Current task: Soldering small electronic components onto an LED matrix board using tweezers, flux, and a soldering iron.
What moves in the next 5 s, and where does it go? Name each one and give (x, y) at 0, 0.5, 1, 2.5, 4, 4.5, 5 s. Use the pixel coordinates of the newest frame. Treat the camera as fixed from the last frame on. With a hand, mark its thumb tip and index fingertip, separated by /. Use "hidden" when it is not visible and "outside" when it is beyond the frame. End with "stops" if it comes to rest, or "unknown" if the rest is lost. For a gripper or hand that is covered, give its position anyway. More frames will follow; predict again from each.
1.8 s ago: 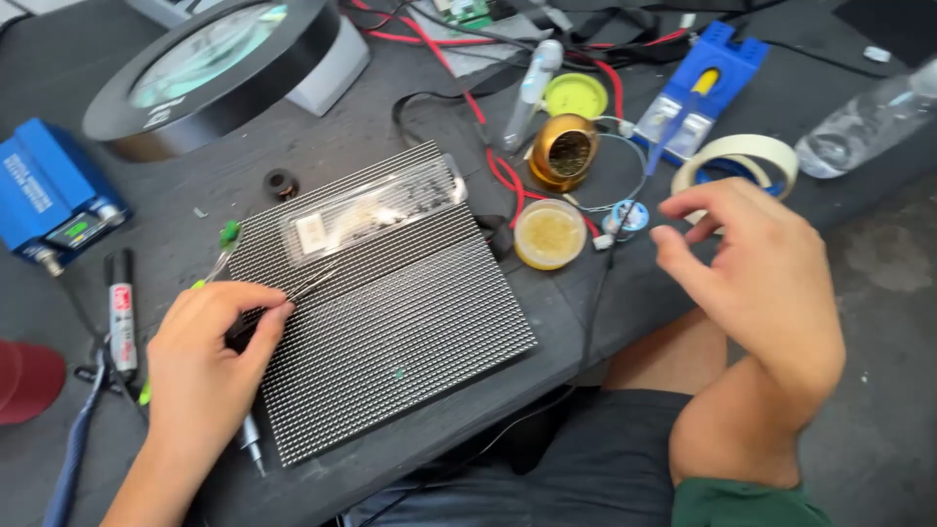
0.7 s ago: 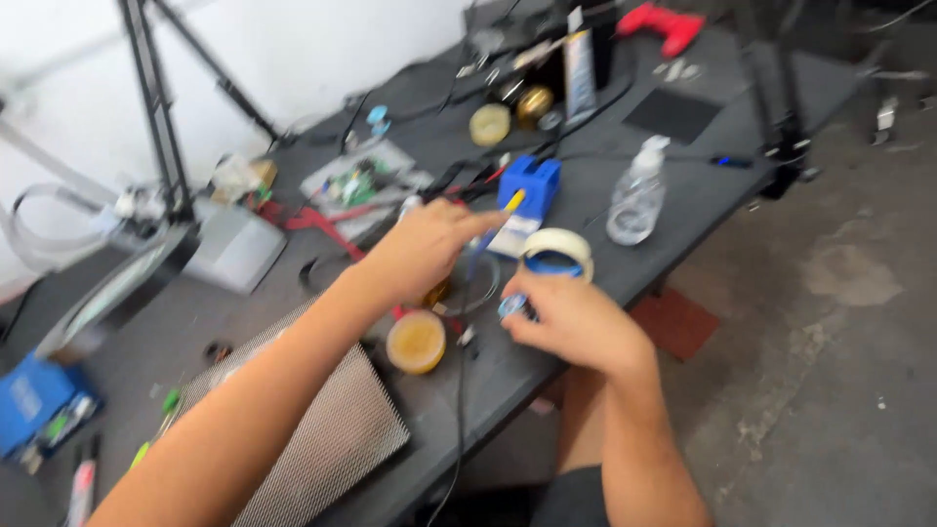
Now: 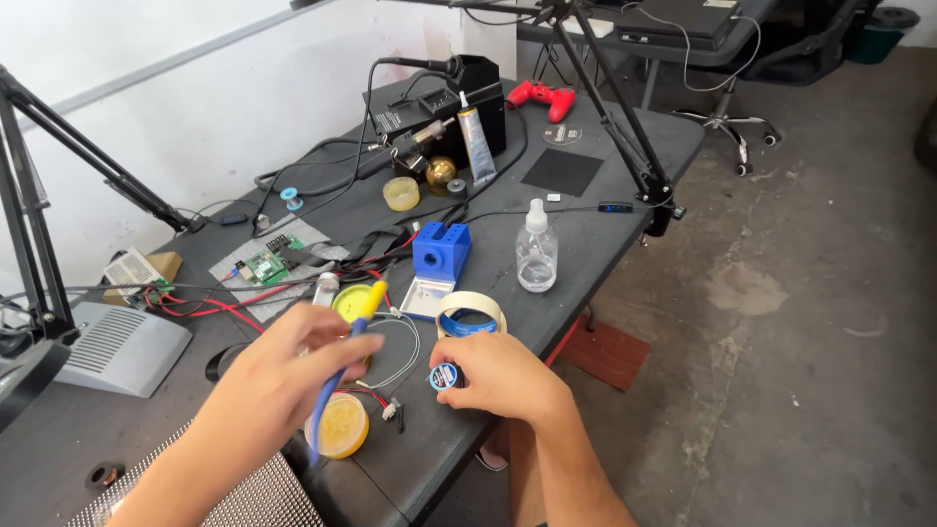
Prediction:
blue and yellow soldering iron: (362, 321) outside outside (237, 369) (244, 391) (212, 442) (213, 427)
blue solder wire spool: (447, 376) (436, 376) (413, 387) (443, 373) stops
right hand: (443, 398)/(440, 375) (428, 397)/(423, 373) (395, 413)/(392, 384) (338, 382)/(311, 356) (339, 380)/(289, 361) stops

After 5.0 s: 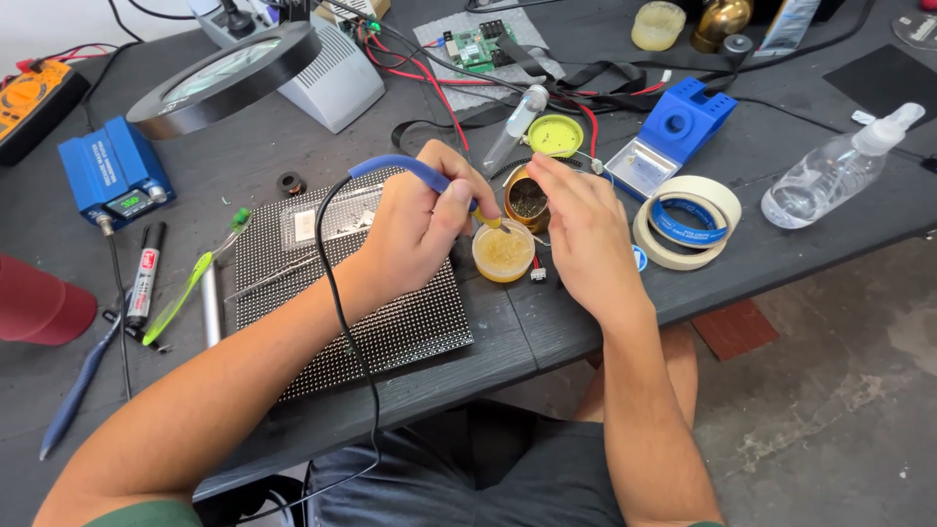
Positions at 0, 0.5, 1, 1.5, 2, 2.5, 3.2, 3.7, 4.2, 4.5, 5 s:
blue and yellow soldering iron: (461, 196) (468, 188) (522, 194) (529, 190) (531, 192) (527, 179) (531, 175) (390, 214) (309, 256) (306, 279) (272, 246)
blue solder wire spool: (638, 259) (638, 259) (638, 259) (638, 259) (638, 259) (638, 259) (638, 259) (636, 260) (634, 262) (602, 261) (489, 275)
left hand: (467, 184)/(487, 210) (470, 173)/(486, 183) (529, 190)/(543, 190) (527, 183)/(542, 190) (534, 186)/(548, 187) (529, 168)/(544, 180) (532, 163)/(546, 180) (376, 234)/(377, 217) (322, 293)/(328, 268) (296, 312)/(308, 278) (217, 255)/(268, 245)
right hand: (560, 210)/(528, 166) (559, 210)/(527, 167) (582, 231)/(547, 169) (586, 229)/(554, 170) (585, 228)/(553, 171) (586, 228)/(555, 171) (586, 229)/(552, 167) (609, 223)/(612, 173) (604, 274)/(612, 234) (567, 268)/(571, 244) (443, 274)/(458, 239)

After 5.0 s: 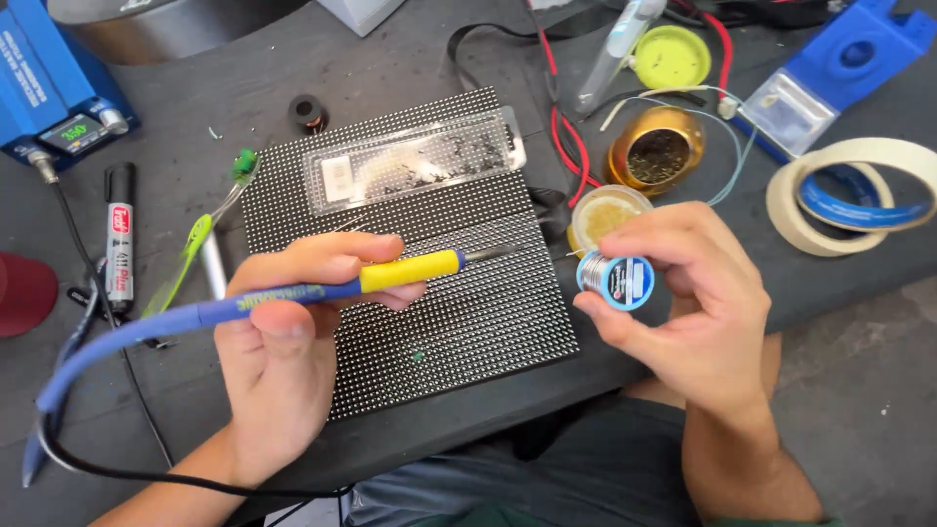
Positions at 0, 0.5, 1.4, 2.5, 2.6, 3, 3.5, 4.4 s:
blue and yellow soldering iron: (359, 283) (351, 251) (310, 268) (339, 305) stops
blue solder wire spool: (615, 278) (583, 291) (553, 328) (535, 345) stops
left hand: (277, 316)/(344, 273) (303, 254)/(329, 234) (286, 274)/(285, 262) (335, 297)/(310, 297) stops
right hand: (580, 293)/(609, 246) (536, 307)/(591, 264) (504, 336)/(559, 321) (496, 353)/(551, 339) stops

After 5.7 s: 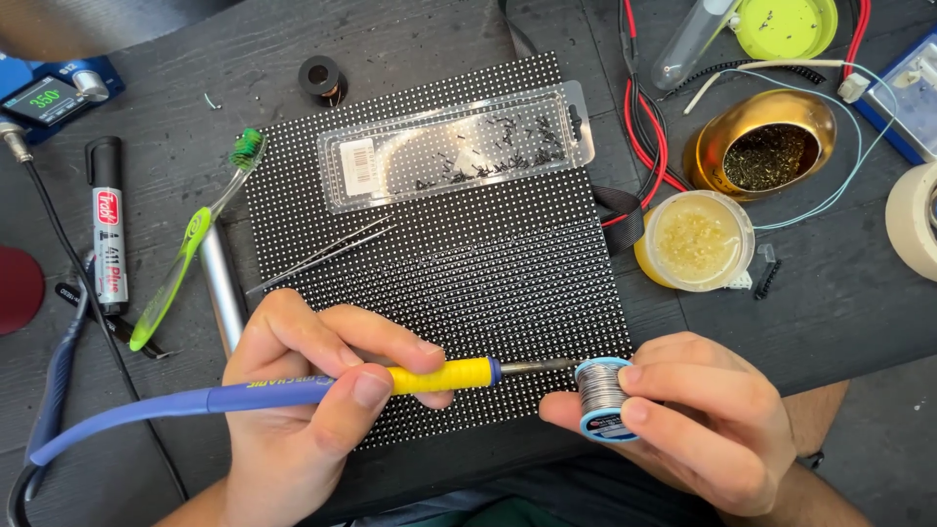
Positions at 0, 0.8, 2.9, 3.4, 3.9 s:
blue and yellow soldering iron: (381, 382) (379, 382) hidden (402, 445) (399, 491)
blue solder wire spool: (608, 400) (609, 401) (723, 397) (646, 361) (651, 381)
right hand: (552, 403)/(641, 416) (556, 406)/(640, 416) (647, 420)/(737, 368) (603, 386)/(686, 335) (610, 418)/(665, 342)

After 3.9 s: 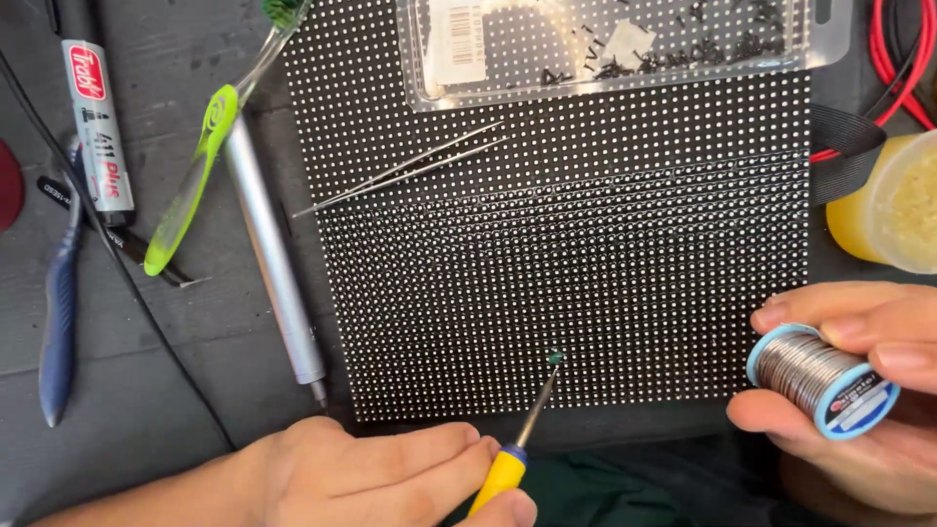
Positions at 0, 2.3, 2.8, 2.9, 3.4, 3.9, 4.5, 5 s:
blue and yellow soldering iron: (489, 499) hidden outside outside outside outside (452, 507) (451, 508)
blue solder wire spool: (821, 381) hidden hidden hidden (743, 482) (674, 461) (667, 470) (663, 470)
left hand: (507, 482)/(524, 499) outside outside outside outside outside (466, 511)/(485, 508) (457, 519)/(481, 511)

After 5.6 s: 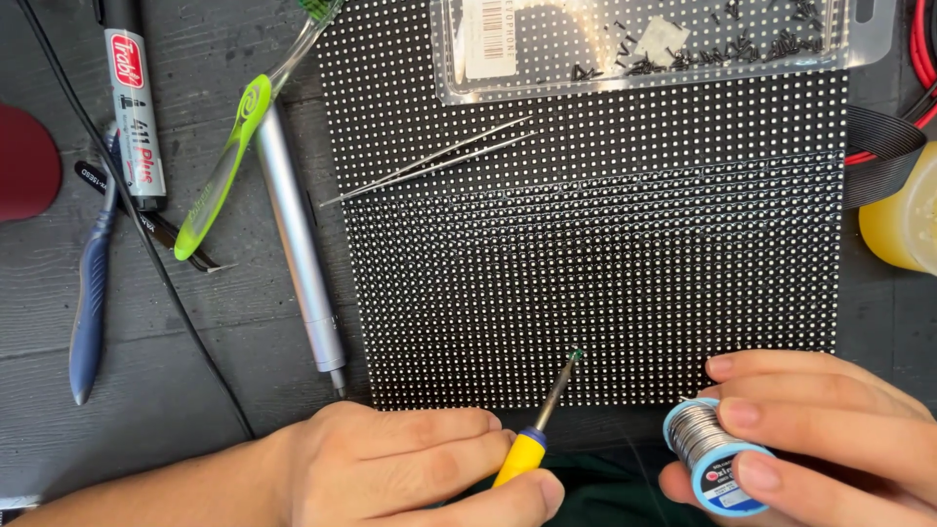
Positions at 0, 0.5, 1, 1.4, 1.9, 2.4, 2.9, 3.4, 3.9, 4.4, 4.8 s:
blue and yellow soldering iron: (509, 477) (456, 429) (446, 372) (448, 369) (451, 371) (450, 365) (506, 469) (505, 463) (504, 453) stops
blue solder wire spool: (717, 455) (666, 457) (672, 448) (665, 446) (665, 445) (667, 448) (689, 456) stops
left hand: (515, 488)/(543, 484) (423, 474)/(480, 418) (430, 386)/(465, 355) (438, 387)/(472, 353) (443, 385)/(477, 352) (439, 384)/(473, 349) outside/(495, 499) (506, 482)/(530, 471) (511, 475)/(530, 460) stops
right hand: (674, 494)/(744, 456) (632, 473)/(680, 492) (640, 454)/(687, 485) (622, 447)/(678, 487) (646, 457)/(680, 486) (631, 451)/(684, 485) (638, 474)/(709, 483) (699, 482)/(726, 421) (694, 483)/(719, 424) (666, 480)/(714, 448) (663, 480)/(716, 460)

